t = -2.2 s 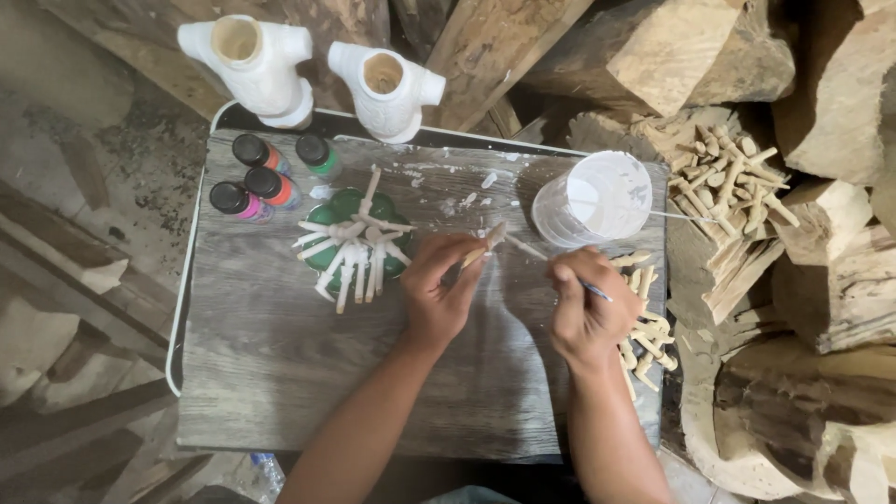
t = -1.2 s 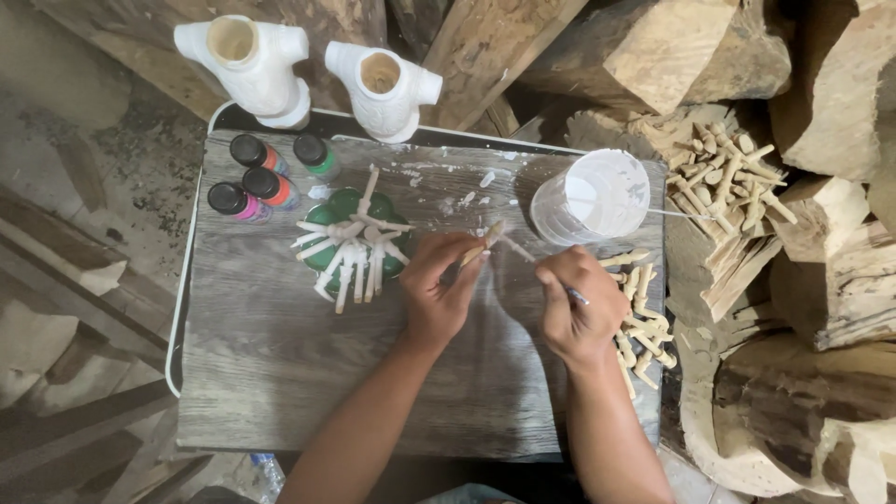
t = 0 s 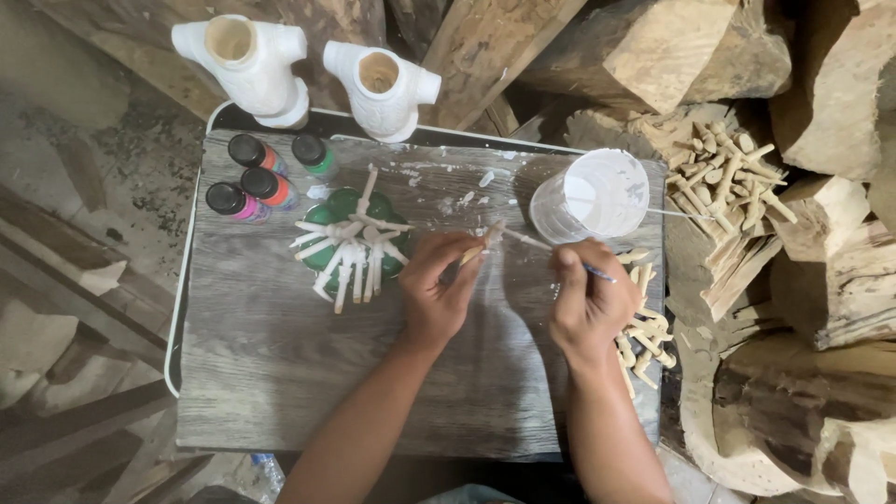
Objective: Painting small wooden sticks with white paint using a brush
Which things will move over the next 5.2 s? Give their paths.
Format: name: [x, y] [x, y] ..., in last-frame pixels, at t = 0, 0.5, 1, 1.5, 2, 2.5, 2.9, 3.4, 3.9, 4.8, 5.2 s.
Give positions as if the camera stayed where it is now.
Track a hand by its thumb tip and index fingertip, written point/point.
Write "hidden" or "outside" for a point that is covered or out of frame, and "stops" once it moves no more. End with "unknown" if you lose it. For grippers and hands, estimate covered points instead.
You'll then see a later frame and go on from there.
thin blue-handled paintbrush: [557, 255] [663, 241] [616, 209] [622, 211] [680, 218] [623, 207] [622, 208] [620, 208] [619, 209] [683, 229] [588, 248]
right hand: [566, 247]/[555, 260] [700, 259]/[698, 260] [640, 206]/[624, 208] [643, 208]/[624, 207] [751, 234]/[720, 241] [646, 200]/[631, 199] [645, 198]/[631, 200] [643, 200]/[627, 204] [641, 200]/[624, 204] [769, 263]/[730, 252] [645, 246]/[611, 253]

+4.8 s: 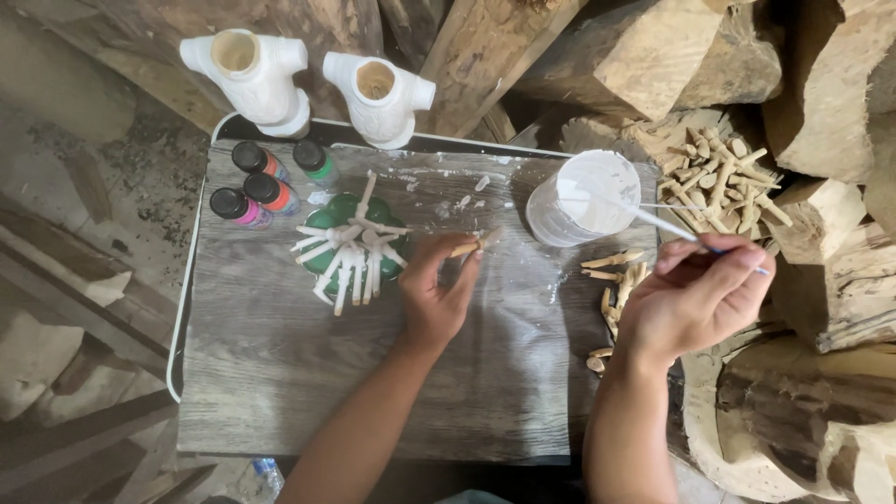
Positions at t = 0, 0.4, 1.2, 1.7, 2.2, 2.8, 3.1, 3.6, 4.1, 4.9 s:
thin blue-handled paintbrush: [672, 228] [581, 248] [553, 253] [570, 247] [557, 250] [560, 259] [565, 252] [563, 252] [552, 255] [558, 259]
small branched wooden stick: [473, 245] [481, 244] [484, 251] [487, 255] [490, 254] [486, 251] [483, 248] [483, 248] [483, 250] [475, 252]
left hand: [477, 253]/[473, 240] [483, 251]/[481, 244] [485, 255]/[488, 248] [487, 255]/[493, 252] [485, 256]/[493, 251] [485, 254]/[491, 249] [485, 254]/[486, 248] [484, 254]/[488, 246] [485, 254]/[487, 247] [482, 253]/[475, 250]
right hand: [756, 259]/[718, 250] [636, 245]/[604, 253] [580, 249]/[560, 259] [610, 244]/[583, 253] [582, 241]/[560, 253] [587, 257]/[569, 266] [593, 261]/[574, 262] [588, 261]/[568, 261] [576, 255]/[558, 264] [585, 261]/[565, 267]

